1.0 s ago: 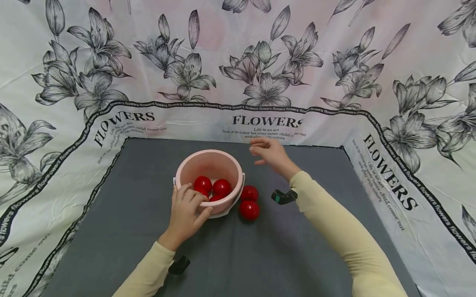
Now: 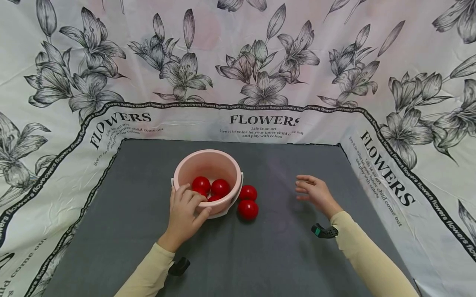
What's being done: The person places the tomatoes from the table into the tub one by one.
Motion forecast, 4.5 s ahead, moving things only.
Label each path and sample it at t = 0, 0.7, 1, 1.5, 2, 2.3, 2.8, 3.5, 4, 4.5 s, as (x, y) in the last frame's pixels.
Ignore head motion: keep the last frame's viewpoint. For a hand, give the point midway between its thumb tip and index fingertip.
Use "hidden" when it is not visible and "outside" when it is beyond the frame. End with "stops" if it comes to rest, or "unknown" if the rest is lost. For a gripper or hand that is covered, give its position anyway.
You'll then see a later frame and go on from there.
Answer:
red tomato: (248, 193) (248, 193) (248, 193) (247, 192) (245, 191) (247, 189) (255, 175) (263, 157) (243, 149) (212, 156)
right hand: (299, 179) (271, 194) (263, 190) (250, 185) (247, 183) (249, 181) (261, 167) (268, 147) (247, 139) (216, 146)

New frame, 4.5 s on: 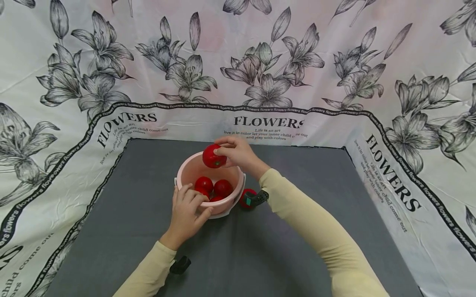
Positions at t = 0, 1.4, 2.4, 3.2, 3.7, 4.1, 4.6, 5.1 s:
red tomato: (214, 157) (207, 175) (214, 176) stops
right hand: (220, 147) (212, 170) (262, 160) (284, 173) (279, 178) (275, 181) (266, 187) (258, 189)

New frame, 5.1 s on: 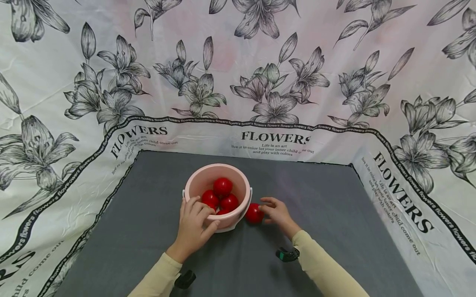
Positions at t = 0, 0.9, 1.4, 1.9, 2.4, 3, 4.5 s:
red tomato: (254, 214) (254, 214) (271, 184) (251, 159) (220, 177) (215, 191) (222, 186)
right hand: (264, 202) (257, 206) (277, 176) (258, 152) (224, 168) (217, 184) (273, 167)

